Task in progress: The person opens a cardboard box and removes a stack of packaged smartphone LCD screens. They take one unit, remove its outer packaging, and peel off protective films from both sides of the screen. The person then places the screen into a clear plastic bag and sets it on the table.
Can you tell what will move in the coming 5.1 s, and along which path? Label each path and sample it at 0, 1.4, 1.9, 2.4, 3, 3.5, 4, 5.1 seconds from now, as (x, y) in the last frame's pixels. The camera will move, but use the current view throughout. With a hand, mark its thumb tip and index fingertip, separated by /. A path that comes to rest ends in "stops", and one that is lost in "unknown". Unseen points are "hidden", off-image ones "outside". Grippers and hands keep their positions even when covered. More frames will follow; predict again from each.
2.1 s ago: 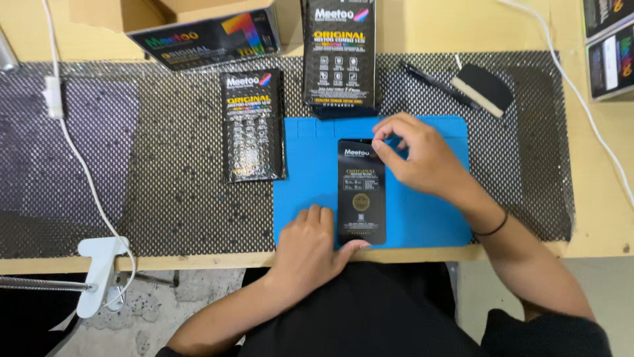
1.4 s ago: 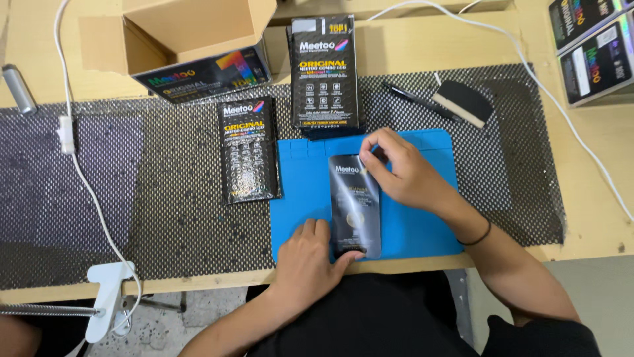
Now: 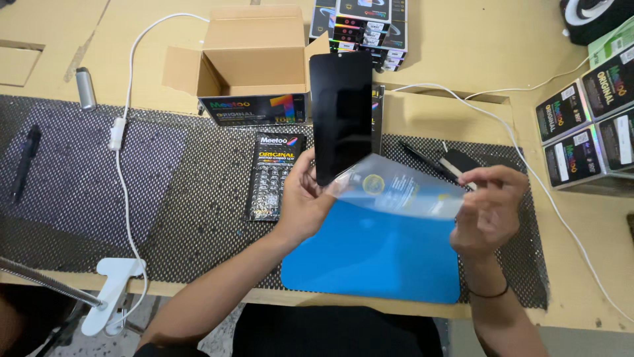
black smartphone LCD screen: (343, 120) (366, 141) (364, 141) (361, 141) (359, 138) (360, 139) (361, 141) (352, 136)
clear Meetoo-printed protective film: (396, 191) (393, 201) (396, 200) (396, 200) (395, 197) (393, 199) (394, 199) (378, 212)
left hand: (349, 187)/(338, 156) (359, 209)/(346, 164) (361, 208)/(349, 163) (361, 207)/(347, 163) (361, 204)/(346, 161) (362, 205)/(348, 162) (360, 205)/(348, 166) (354, 203)/(338, 159)
right hand: (464, 214)/(459, 210) (462, 193)/(455, 199) (464, 196)/(456, 202) (465, 196)/(457, 203) (464, 197)/(455, 202) (463, 197)/(454, 202) (464, 198)/(455, 203) (420, 246)/(425, 246)

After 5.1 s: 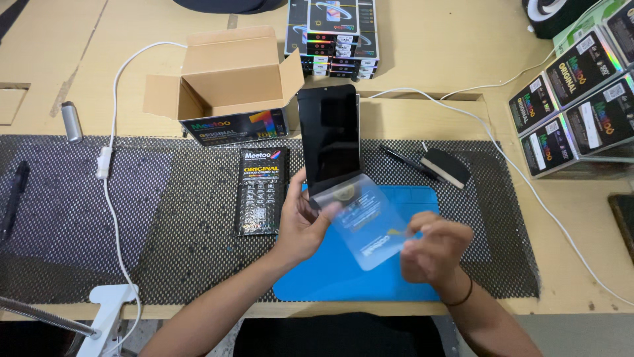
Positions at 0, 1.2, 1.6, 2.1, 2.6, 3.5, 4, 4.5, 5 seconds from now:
black smartphone LCD screen: (331, 147) (334, 151) (364, 173) (382, 193) (382, 198) (383, 206) (385, 211) (358, 247) (358, 248)
clear Meetoo-printed protective film: (361, 218) (380, 218) (389, 217) (394, 206) (388, 201) (385, 207) (385, 211) (358, 247) (357, 247)
left hand: (337, 211)/(318, 170) (342, 212)/(320, 169) (353, 231)/(343, 183) (362, 244)/(364, 200) (363, 249)/(368, 205) (362, 256)/(367, 215) (369, 262)/(371, 227) (348, 235)/(338, 235) (342, 237)/(329, 235)
right hand: (404, 248)/(409, 247) (434, 240)/(436, 237) (462, 212)/(456, 213) (452, 192)/(445, 194) (435, 171)/(428, 170) (468, 156)/(461, 156) (410, 187)/(402, 168) (366, 222)/(362, 193) (440, 167)/(448, 156)

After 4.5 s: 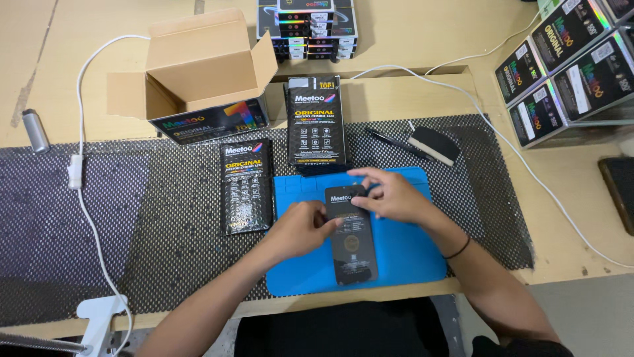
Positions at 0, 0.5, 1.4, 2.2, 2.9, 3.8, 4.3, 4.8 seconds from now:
black squeegee with beige felt edge: (434, 145) (429, 141) (367, 282) (360, 282) (353, 281) (332, 198) (332, 194) (338, 263)
left hand: (339, 223)/(330, 224) (334, 226)/(320, 224) (344, 196)/(349, 194) (370, 186)/(362, 185) (367, 187)/(360, 186) (327, 202)/(323, 202) (315, 206)/(312, 204) (334, 221)/(328, 198)
right hand: (357, 208)/(351, 179) (429, 144)/(437, 132) (377, 307)/(363, 296) (371, 302)/(359, 296) (368, 294)/(355, 291) (350, 210)/(341, 216) (357, 194)/(343, 196) (346, 271)/(342, 259)

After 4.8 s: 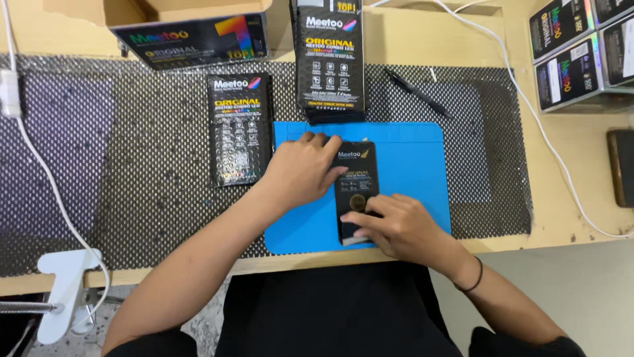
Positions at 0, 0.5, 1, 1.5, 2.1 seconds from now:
black squeegee with beige felt edge: (362, 228) (365, 213) (371, 207) (377, 215) (348, 221)
left hand: (341, 176)/(335, 150) (340, 176)/(334, 152) (342, 177)/(333, 156) (343, 176)/(332, 157) (317, 156)/(317, 149)
right hand: (354, 231)/(348, 218) (364, 225)/(351, 219) (371, 223)/(360, 214) (379, 218)/(372, 206) (344, 221)/(341, 204)

